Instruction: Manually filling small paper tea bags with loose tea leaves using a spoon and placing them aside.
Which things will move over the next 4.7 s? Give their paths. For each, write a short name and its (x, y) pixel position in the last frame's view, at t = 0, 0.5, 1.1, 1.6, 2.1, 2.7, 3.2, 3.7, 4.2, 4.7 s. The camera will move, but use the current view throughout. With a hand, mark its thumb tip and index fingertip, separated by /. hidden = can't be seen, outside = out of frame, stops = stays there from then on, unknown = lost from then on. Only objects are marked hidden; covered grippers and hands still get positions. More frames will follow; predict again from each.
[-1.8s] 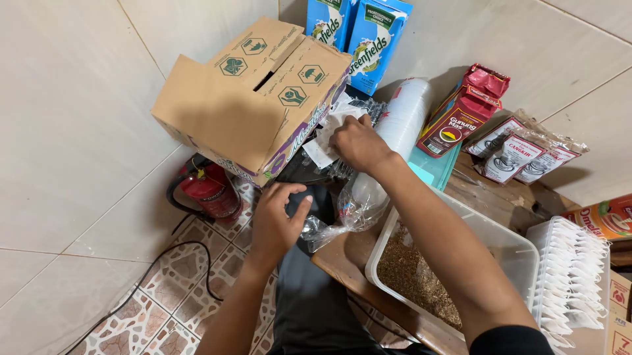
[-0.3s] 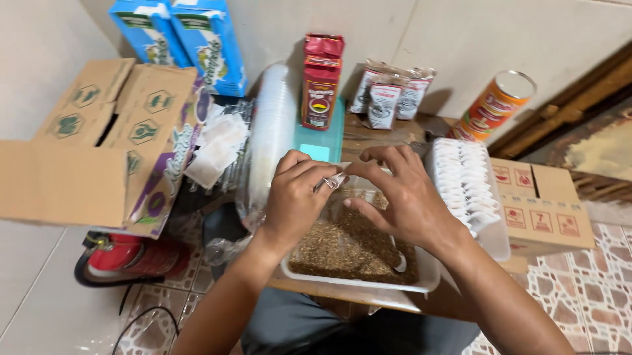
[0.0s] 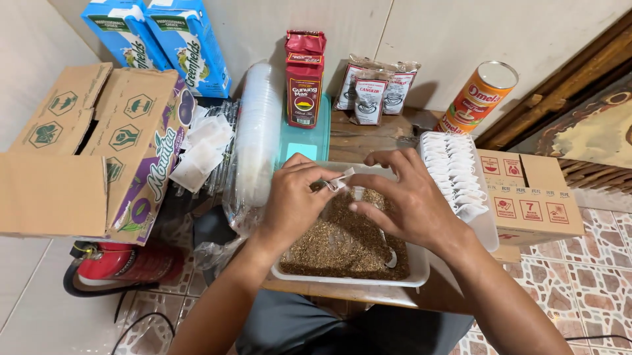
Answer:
small white paper tea bag: (338, 181) (341, 187) (344, 212) (351, 214) (348, 210) (351, 210) (334, 202) (331, 202) (330, 201) (329, 195)
metal spoon: (389, 249) (389, 249) (389, 249) (389, 249) (389, 249) (389, 249) (389, 249) (367, 233) (342, 213) (347, 196)
left hand: (339, 185)/(342, 176) (359, 192)/(356, 179) (365, 231)/(366, 213) (371, 230)/(370, 202) (365, 223)/(371, 195) (368, 224)/(372, 199) (338, 212)/(344, 186) (335, 213)/(339, 188) (335, 210)/(338, 184) (335, 205)/(336, 180)
right hand: (352, 206)/(350, 183) (355, 206)/(349, 188) (365, 219)/(363, 221) (366, 225)/(366, 225) (364, 229)/(366, 223) (369, 230)/(369, 222) (377, 215)/(385, 216) (383, 206)/(386, 208) (365, 213)/(370, 201) (390, 212)/(384, 205)

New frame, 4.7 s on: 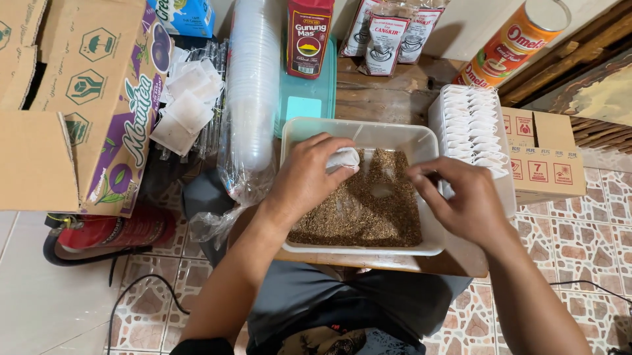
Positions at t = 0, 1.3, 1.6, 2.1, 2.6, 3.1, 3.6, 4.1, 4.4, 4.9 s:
small white paper tea bag: (344, 160) (340, 153) (340, 152) (340, 153) (352, 169) (354, 169) (354, 167) (351, 162) (355, 154) (358, 163)
metal spoon: (427, 177) (371, 184) (390, 172) (416, 173) (458, 152) (449, 142) hidden hidden (421, 137) (453, 158)
left hand: (352, 170)/(352, 141) (352, 166)/(347, 129) (352, 167)/(347, 129) (351, 164)/(348, 127) (356, 183)/(362, 148) (365, 191)/(360, 142) (358, 185)/(361, 141) (354, 172)/(358, 139) (353, 167)/(360, 132) (365, 180)/(364, 140)
right hand: (415, 179)/(407, 171) (366, 184)/(361, 193) (387, 168)/(379, 173) (409, 162)/(398, 160) (460, 140)/(451, 134) (420, 141)/(410, 138) (401, 148)/(391, 141) (391, 145)/(384, 139) (445, 134)/(436, 129) (425, 149)/(417, 141)

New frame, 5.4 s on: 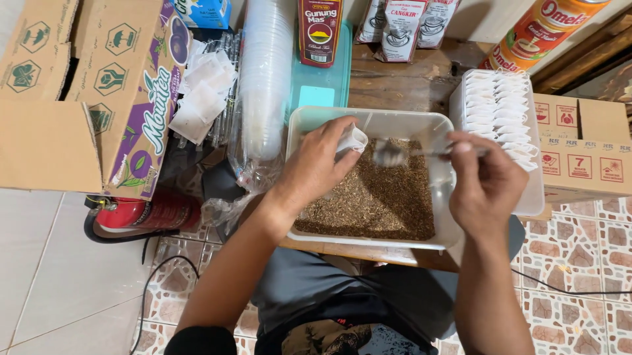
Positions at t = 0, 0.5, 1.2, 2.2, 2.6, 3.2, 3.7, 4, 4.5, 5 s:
small white paper tea bag: (352, 141) (351, 139) (351, 143) (348, 143) (348, 143) (348, 145) (351, 144) (359, 140) (366, 147) (368, 144)
metal spoon: (420, 154) (362, 185) (369, 192) (416, 115) (409, 122) (405, 123) (403, 126) (387, 133) (394, 135) (403, 132)
left hand: (359, 154)/(355, 118) (356, 155)/(352, 111) (358, 157)/(356, 118) (353, 157)/(352, 119) (354, 160)/(355, 122) (355, 160)/(355, 120) (355, 161)/(356, 121) (363, 167)/(360, 123) (359, 159)/(357, 130) (362, 158)/(363, 127)
right hand: (462, 144)/(452, 137) (372, 170)/(366, 169) (375, 175)/(365, 173) (449, 99)/(438, 90) (441, 106)/(429, 97) (438, 109)/(427, 99) (427, 110)/(415, 101) (395, 126)/(384, 120) (408, 123)/(398, 121) (427, 121)/(413, 117)

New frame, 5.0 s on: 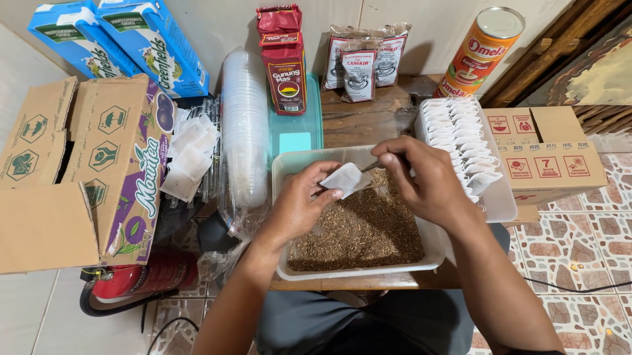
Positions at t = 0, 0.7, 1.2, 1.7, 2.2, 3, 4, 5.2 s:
small white paper tea bag: (345, 179) (332, 181) (330, 178) (324, 180) (323, 178) (326, 176) (336, 183) (343, 189)
metal spoon: (370, 166) (357, 166) (389, 154) (367, 202) (354, 214) (368, 206) (384, 159) (383, 171)
left hand: (341, 193)/(338, 164) (336, 190)/(329, 165) (331, 189)/(325, 165) (324, 196)/(323, 159) (322, 190)/(327, 163) (328, 187)/(328, 155) (336, 205)/(334, 157) (342, 202)/(343, 163)
right hand: (388, 153)/(376, 152) (375, 151)/(363, 145) (416, 140)/(407, 134) (379, 186)/(372, 183) (360, 198)/(355, 201) (379, 182)/(370, 184) (406, 143)/(394, 139) (407, 155)/(398, 152)

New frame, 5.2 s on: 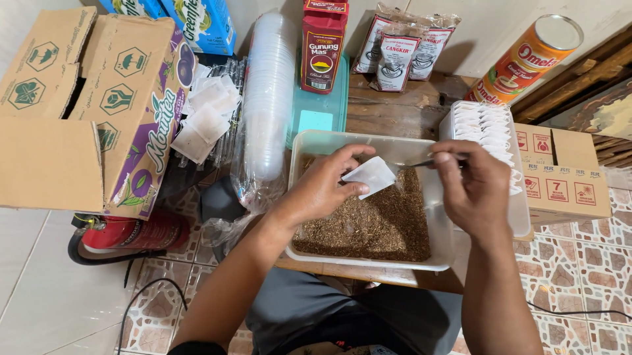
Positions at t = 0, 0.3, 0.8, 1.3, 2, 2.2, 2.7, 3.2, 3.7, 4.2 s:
small white paper tea bag: (370, 177) (367, 173) (365, 169) (352, 161) (354, 169) (356, 170) (354, 169) (356, 177) (364, 179) (371, 181)
metal spoon: (415, 165) (411, 158) (419, 156) (426, 165) (368, 216) (368, 218) (388, 203) (424, 167) (405, 163) (409, 173)
left hand: (367, 190)/(374, 150) (367, 188)/(372, 148) (357, 176)/(363, 145) (360, 174)/(352, 144) (364, 186)/(358, 149) (366, 190)/(359, 153) (363, 182)/(361, 151) (364, 196)/(364, 168) (367, 201)/(370, 158) (363, 195)/(371, 166)
right hand: (444, 153)/(435, 148) (444, 149)/(436, 143) (447, 145)/(439, 140) (460, 153)/(454, 150) (375, 201)/(367, 205) (376, 201)/(367, 206) (400, 184)/(389, 184) (453, 146)/(446, 144) (429, 147)/(417, 142) (433, 167)/(431, 163)

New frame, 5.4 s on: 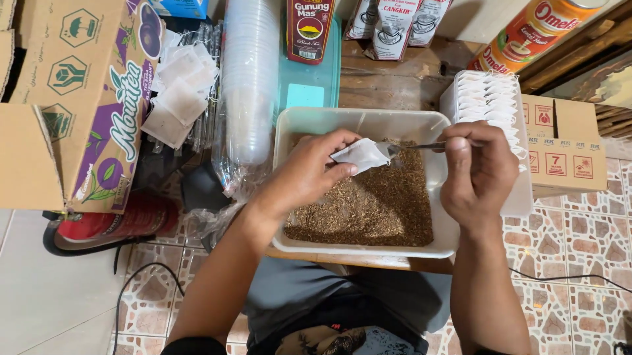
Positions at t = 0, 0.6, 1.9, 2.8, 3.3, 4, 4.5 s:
small white paper tea bag: (361, 156) (364, 152) (343, 154) (354, 166) (369, 160) (366, 158) (362, 155)
metal spoon: (423, 147) (433, 146) (363, 198) (420, 143) (419, 150) (407, 146) (400, 147)
left hand: (357, 164)/(362, 140) (355, 167)/(364, 139) (341, 170)/(339, 131) (359, 185)/(353, 151) (370, 185)/(373, 152) (372, 181)/(369, 163) (372, 174)/(368, 163)
right hand: (464, 137)/(451, 133) (473, 137)/(461, 136) (366, 177)/(357, 181) (449, 121)/(437, 119) (451, 145)/(446, 136) (435, 133)/(431, 131) (429, 138)/(424, 136)

